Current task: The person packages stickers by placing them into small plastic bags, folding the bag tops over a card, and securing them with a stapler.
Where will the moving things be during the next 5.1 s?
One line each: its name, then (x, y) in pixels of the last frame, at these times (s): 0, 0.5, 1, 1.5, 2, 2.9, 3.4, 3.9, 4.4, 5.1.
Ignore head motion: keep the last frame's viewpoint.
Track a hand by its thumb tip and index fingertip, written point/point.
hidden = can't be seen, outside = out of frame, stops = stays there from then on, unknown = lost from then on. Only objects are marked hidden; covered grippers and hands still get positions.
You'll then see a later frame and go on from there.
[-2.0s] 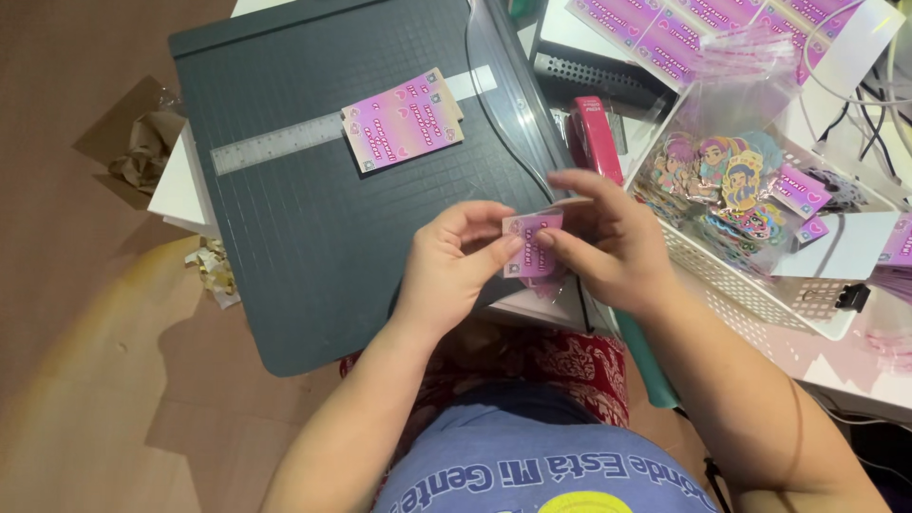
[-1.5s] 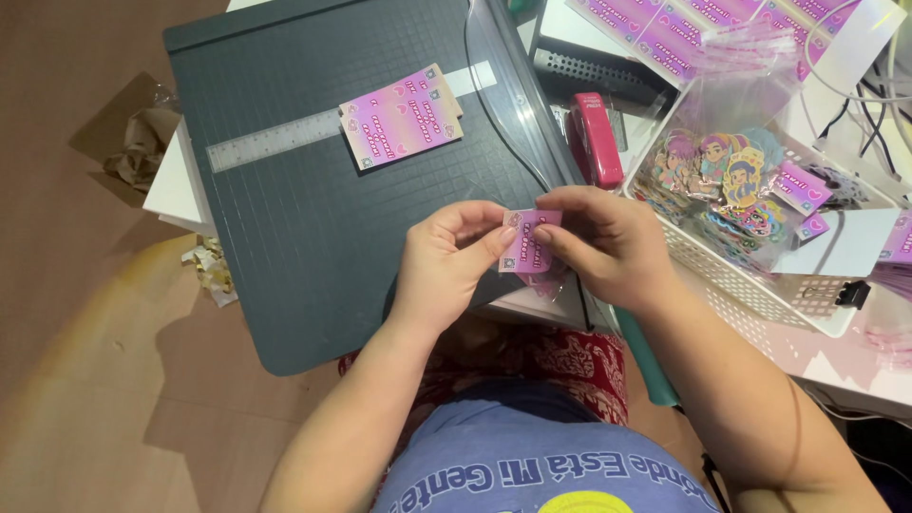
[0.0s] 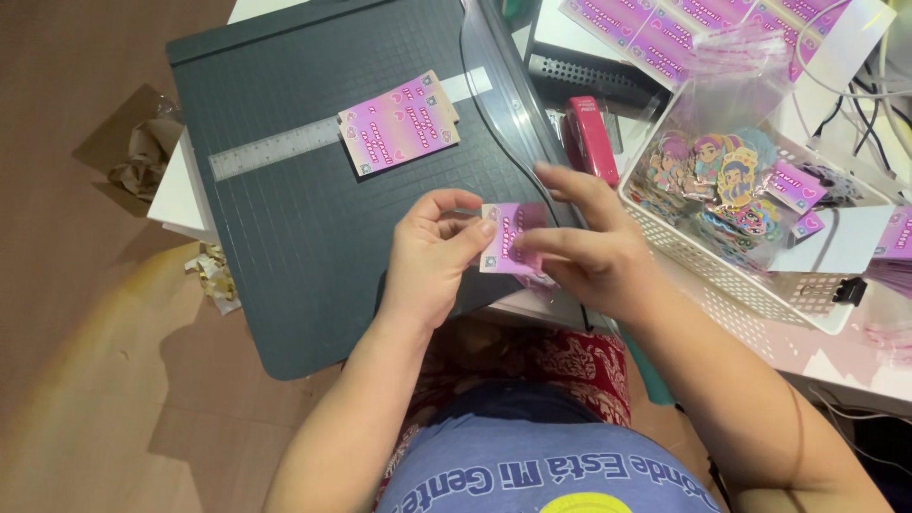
pink folded header card: (510, 238) (535, 231) (528, 228) (527, 231) (528, 230) (527, 230) (526, 230) (529, 227) (539, 234) (550, 291)
left hand: (492, 224)/(478, 205) (502, 222)/(512, 222) (502, 224)/(504, 219) (507, 227)/(506, 225) (509, 231)/(506, 228) (508, 232)/(505, 228) (506, 232)/(504, 226) (502, 231)/(502, 225) (509, 237)/(508, 230) (550, 238)/(547, 254)
right hand: (542, 242)/(522, 237) (543, 239)/(550, 185) (544, 228)/(554, 167) (546, 220)/(533, 203) (544, 216)/(532, 207) (543, 216)/(533, 208) (543, 216)/(533, 208) (551, 214)/(546, 187) (558, 212)/(554, 214) (549, 256)/(544, 257)

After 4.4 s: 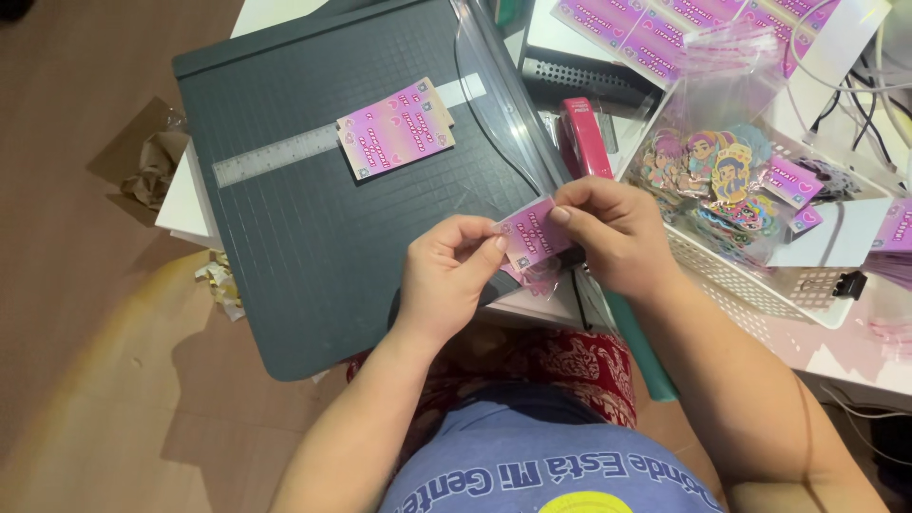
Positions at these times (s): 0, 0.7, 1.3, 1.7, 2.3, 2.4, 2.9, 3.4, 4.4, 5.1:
pink folded header card: (533, 234) (545, 292) (555, 310) (553, 294) (555, 323) (556, 329) (558, 356) (555, 362) (432, 255) (452, 246)
small clear bag with pink stickers: (539, 278) (539, 278) (539, 278) (539, 278) (539, 278) (539, 278) (539, 278) (539, 278) (557, 245) (613, 307)
left hand: (504, 237)/(502, 231) (540, 236)/(538, 252) (551, 259)/(552, 274) (526, 246)/(534, 262) (552, 307)/(548, 303) (555, 315)/(545, 314) (530, 325)/(516, 332) (537, 362)/(526, 374) (387, 255)/(386, 267) (457, 272)/(447, 232)
right hand: (551, 211)/(548, 214) (541, 254)/(537, 256) (552, 264)/(555, 269) (576, 271)/(582, 278) (558, 328)/(550, 310) (560, 330)/(549, 314) (585, 336)/(583, 339) (579, 379)/(573, 380) (591, 259)/(583, 253) (641, 332)/(657, 329)

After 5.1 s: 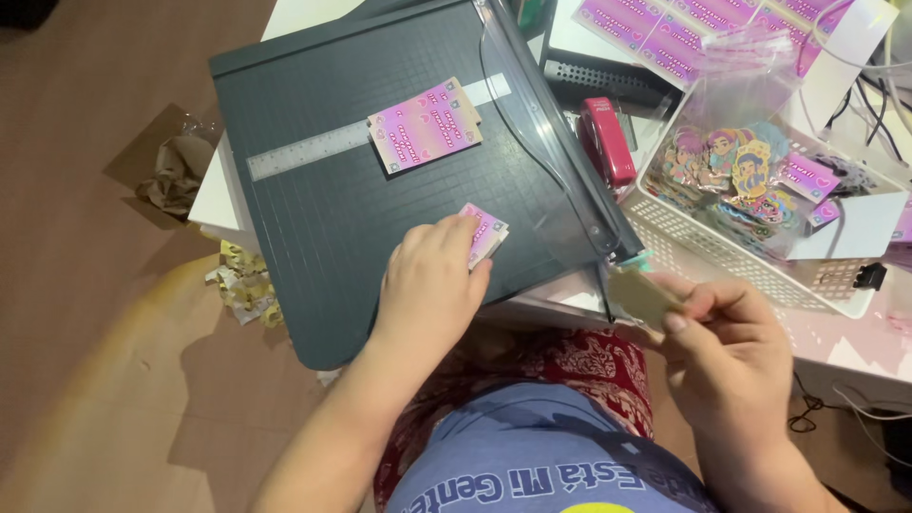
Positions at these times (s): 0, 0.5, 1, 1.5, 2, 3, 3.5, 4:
pink folded header card: (483, 234) (502, 241) (499, 214) (498, 215) (502, 214) (505, 196) stops
small clear bag with pink stickers: (638, 294) (529, 271) (517, 276) (512, 270) (517, 269) (530, 268) (533, 246) (532, 252)
left hand: (483, 263)/(473, 223) (476, 230)/(500, 188) (470, 210)/(466, 196) (467, 204)/(467, 162) (475, 229)/(476, 212) (483, 229)/(479, 219) (485, 209)/(484, 200) (485, 213)/(481, 198)
right hand: (668, 317)/(683, 314) (525, 306)/(540, 301) (520, 305)/(527, 299) (519, 309)/(509, 283) (517, 317)/(515, 275) (545, 283)/(531, 272) (542, 258)/(535, 243) (541, 271)/(535, 259)

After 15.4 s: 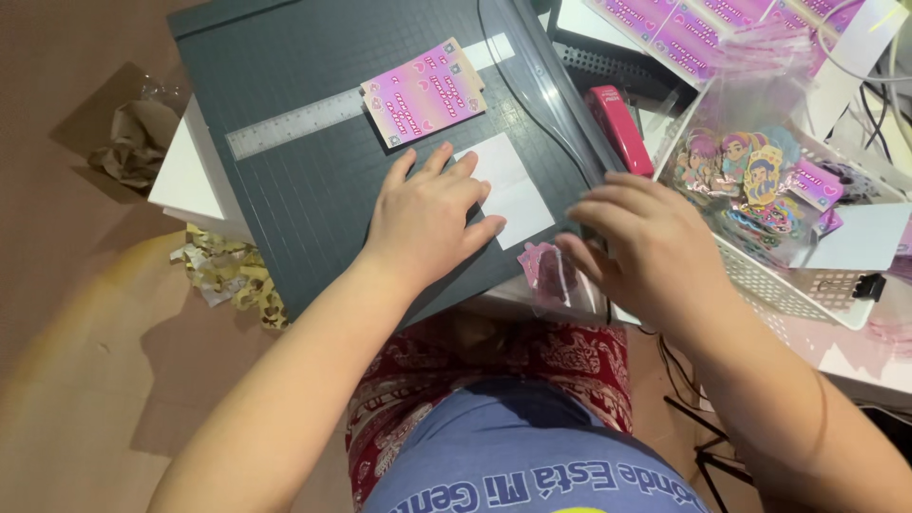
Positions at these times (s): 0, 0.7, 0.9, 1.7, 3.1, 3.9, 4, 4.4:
pink folded header card: (510, 191) (510, 191) (510, 191) (510, 191) (510, 191) (510, 191) (510, 191) (533, 212)
left hand: (499, 223)/(481, 202) (497, 224)/(481, 199) (497, 224)/(480, 201) (497, 221)/(492, 188) (475, 211)/(478, 195) (493, 202)/(469, 167) (496, 202)/(464, 152) (508, 203)/(516, 142)
right hand: (556, 243)/(572, 217) (517, 186)/(570, 141) (522, 174)/(564, 144) (519, 174)/(554, 144) (502, 181)/(544, 140) (528, 257)/(532, 230) (528, 258)/(531, 230) (542, 235)/(553, 195)

